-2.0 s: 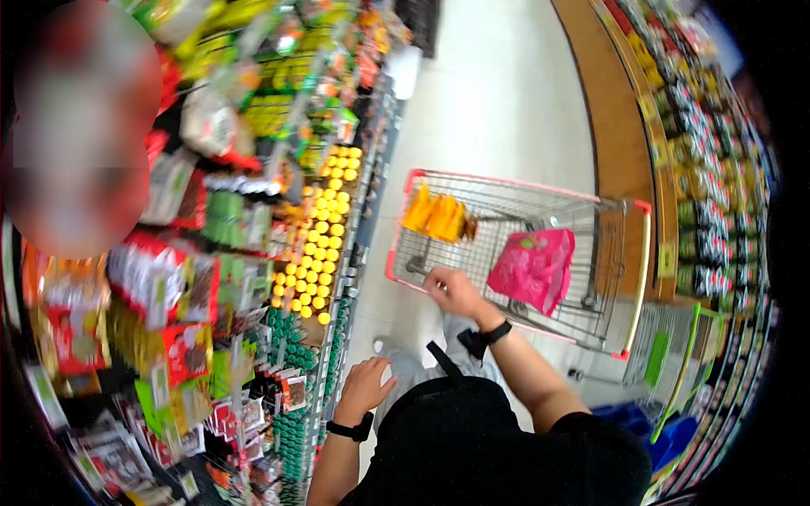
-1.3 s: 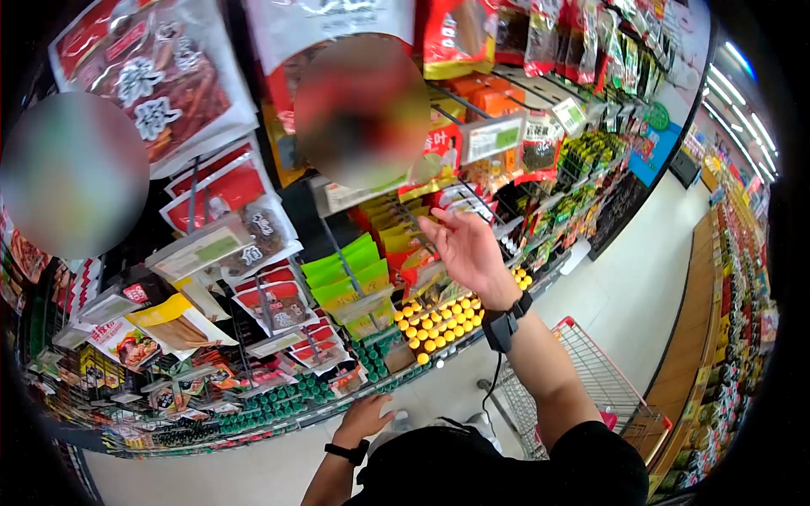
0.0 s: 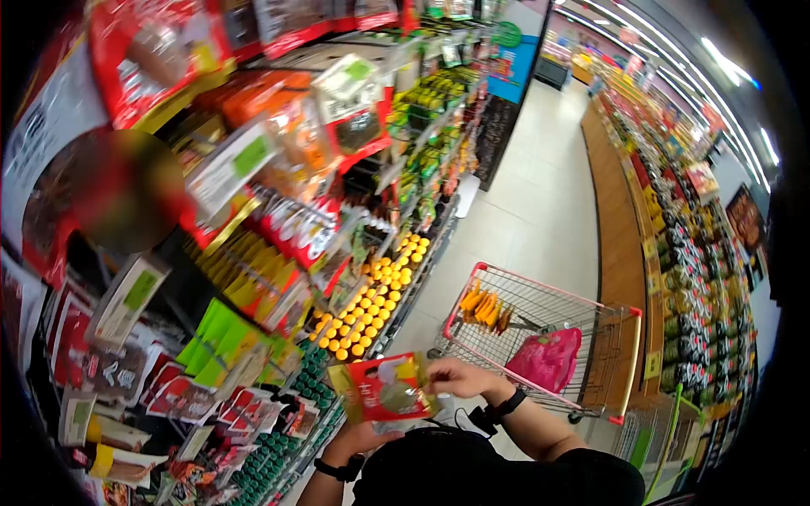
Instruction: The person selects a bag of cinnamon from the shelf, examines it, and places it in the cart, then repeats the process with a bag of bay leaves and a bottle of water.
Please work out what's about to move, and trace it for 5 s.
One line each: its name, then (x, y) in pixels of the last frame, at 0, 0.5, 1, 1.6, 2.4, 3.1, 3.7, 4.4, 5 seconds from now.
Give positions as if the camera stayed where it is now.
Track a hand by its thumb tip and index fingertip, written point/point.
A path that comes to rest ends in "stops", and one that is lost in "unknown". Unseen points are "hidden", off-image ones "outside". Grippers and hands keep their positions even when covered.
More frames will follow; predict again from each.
red and gold bay leaf bag: (385, 388) (459, 353) (506, 331) (516, 330) (470, 330) (417, 346) (385, 357) (374, 358) (415, 350)
left hand: (402, 432)/(394, 404) (468, 365)/(465, 352) (524, 366)/(502, 338) (516, 358)/(484, 328) (460, 366)/(454, 363) (404, 382)/(396, 376) (365, 389)/(364, 380) (357, 390)/(355, 381) (391, 387)/(388, 379)
right hand: (428, 389)/(420, 388) (484, 353)/(490, 350) (530, 362)/(512, 324) (527, 362)/(519, 356) (496, 339)/(482, 334) (447, 358)/(438, 347) (413, 388)/(410, 368) (408, 390)/(397, 375) (445, 377)/(434, 373)

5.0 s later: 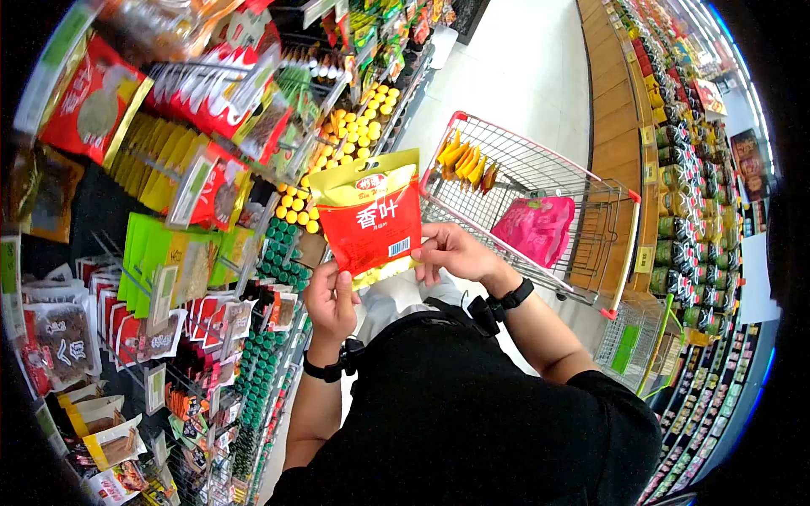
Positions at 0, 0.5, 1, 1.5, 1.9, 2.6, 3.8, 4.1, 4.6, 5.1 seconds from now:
red and gold bay leaf bag: (371, 220) (484, 197) (508, 192) (506, 179) (527, 191) (527, 183) (495, 182) (495, 181) (494, 179) (490, 184)
left hand: (345, 273)/(343, 262) (465, 242)/(478, 232) (500, 219)/(484, 186) (509, 190)/(504, 189) (532, 203)/(528, 197) (537, 206)/(534, 187) (483, 216)/(484, 206) (474, 219)/(473, 209) (467, 223)/(465, 213) (460, 217)/(462, 207)
right hand: (415, 255)/(401, 249) (518, 220)/(493, 170) (532, 185)/(517, 183) (546, 148)/(532, 175) (545, 162)/(535, 197) (550, 184)/(543, 189) (496, 181)/(495, 185) (497, 176)/(495, 181) (495, 176)/(498, 178) (494, 202)/(496, 205)

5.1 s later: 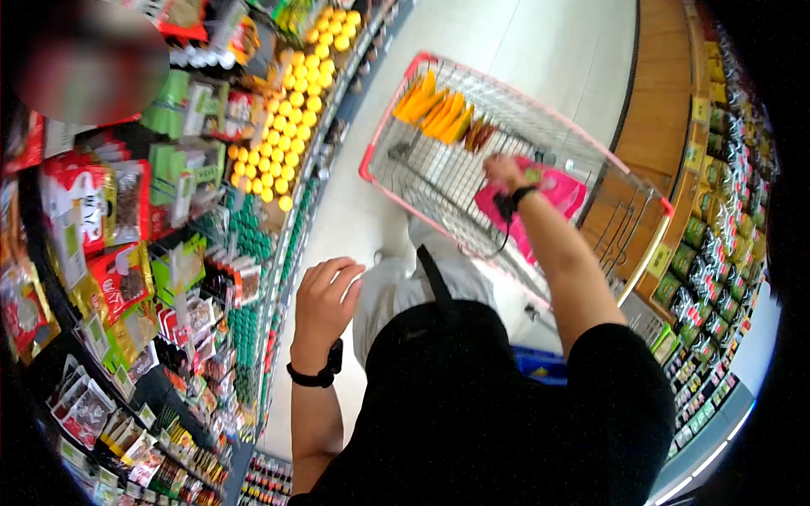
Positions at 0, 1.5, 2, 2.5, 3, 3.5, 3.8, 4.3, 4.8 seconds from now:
red and gold bay leaf bag: (25, 310) (25, 310) hidden (77, 397) (280, 370) (395, 370) (481, 347) (517, 314) (492, 319)
left hand: (358, 282)/(360, 269) (217, 387)/(215, 383) (227, 369)/(226, 364) (258, 359)/(255, 350) (306, 411)/(302, 361) (400, 397)/(394, 342) (469, 356)/(453, 308) (481, 332)/(481, 285) (451, 322)/(460, 303)
right hand: (482, 163)/(486, 166) (37, 322)/(38, 308) (44, 396)/(54, 401) (117, 414)/(129, 424) (323, 367)/(342, 364) (423, 351)/(428, 319) (482, 390)/(478, 359) (513, 335)/(509, 321) (494, 337)/(484, 323)

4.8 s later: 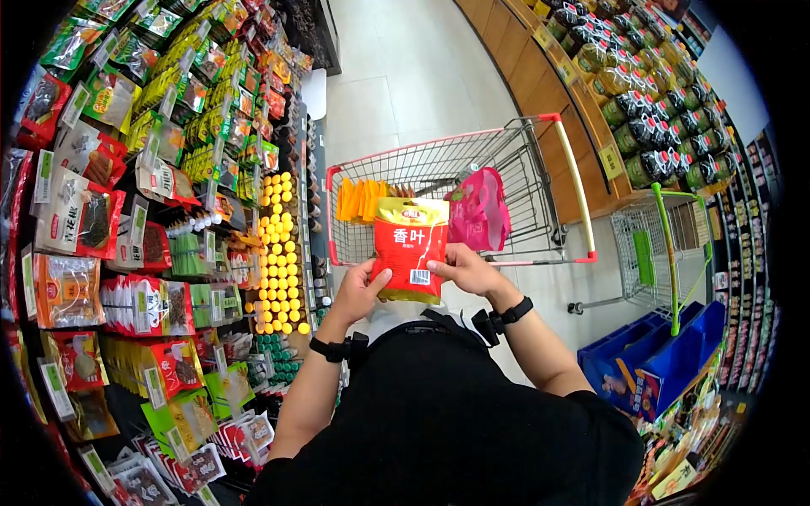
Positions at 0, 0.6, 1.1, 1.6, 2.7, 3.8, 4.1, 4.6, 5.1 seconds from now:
red and gold bay leaf bag: (410, 249) (340, 252) (332, 277) (405, 198) (422, 197) stops
left hand: (390, 272)/(395, 263) (328, 280)/(333, 269) (320, 286)/(323, 277) (335, 259)/(328, 245) (389, 285)/(383, 282) (376, 294)/(369, 284) (350, 312)/(356, 310) (303, 399)/(304, 404) (302, 458)/(304, 463)
right hand: (427, 264)/(421, 265) (359, 273)/(360, 263) (355, 286)/(371, 274) (424, 201)/(420, 199) (423, 197)/(428, 201) (425, 195)/(422, 195) (438, 196)/(433, 197) (265, 292)/(244, 297) (85, 361)/(94, 371)

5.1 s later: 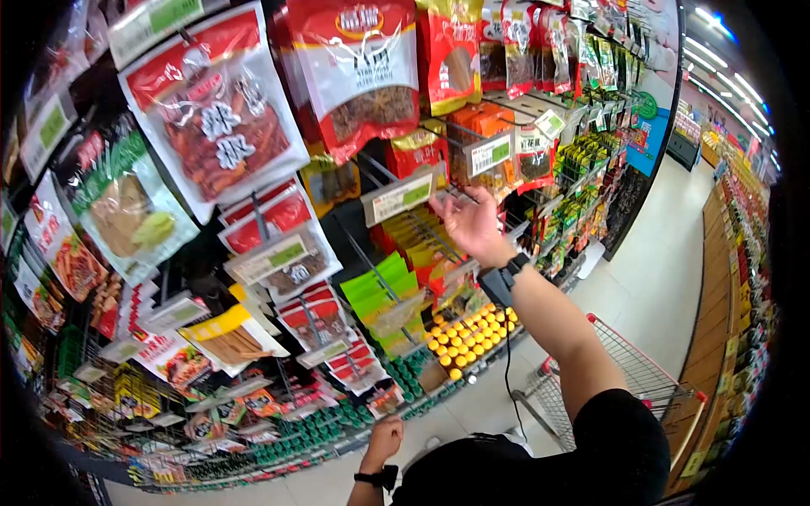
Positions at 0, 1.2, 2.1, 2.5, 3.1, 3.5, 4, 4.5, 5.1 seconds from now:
red and gold bay leaf bag: (415, 152) (520, 373) (521, 357) (514, 369) (542, 376) (524, 376) (569, 379) (637, 388) (610, 389)
left hand: (399, 431)/(398, 435) (473, 416)/(484, 400) (518, 371)/(523, 358) (512, 380)/(510, 377) (521, 387)/(510, 374) (515, 394)/(513, 382) (545, 389)/(541, 377) (576, 392)/(575, 386) (573, 395)/(569, 390)
right hand: (468, 186)/(449, 195) (536, 374)/(530, 361) (547, 361)/(557, 340) (532, 373)/(547, 351) (548, 381)/(538, 378) (543, 376)/(568, 351) (578, 385)/(579, 386) (636, 394)/(641, 388) (605, 392)/(611, 392)

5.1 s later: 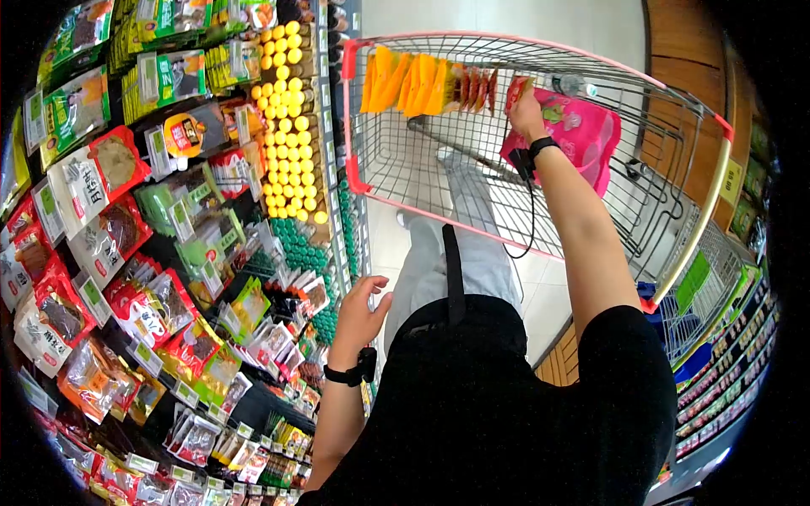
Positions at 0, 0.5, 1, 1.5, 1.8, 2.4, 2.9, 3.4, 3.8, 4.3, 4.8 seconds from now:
red and gold bay leaf bag: (518, 96) (502, 91) stops
red and gold bay leaf bag: (123, 390) (123, 390) (123, 390) (123, 390) (123, 390) (123, 390) (124, 406) (171, 447) (294, 392) (276, 396) (278, 382)
left hand: (391, 296)/(384, 283) (379, 293)/(372, 281) (366, 312)/(361, 298) (320, 353)/(320, 348) (308, 365)/(310, 359) (306, 370)/(306, 363) (313, 371)/(313, 364) (313, 365)/(315, 359) (274, 403)/(265, 371) (290, 395)/(276, 379) (293, 382)/(282, 365)
right hand: (515, 100)/(527, 89) (491, 103)/(502, 82) (493, 135)/(499, 125) (224, 372)/(230, 371) (189, 442)/(176, 432) (135, 396)/(135, 396) (136, 407)/(141, 408) (202, 442)/(205, 443) (313, 381)/(317, 384) (297, 403)/(302, 383) (305, 386)/(297, 371)

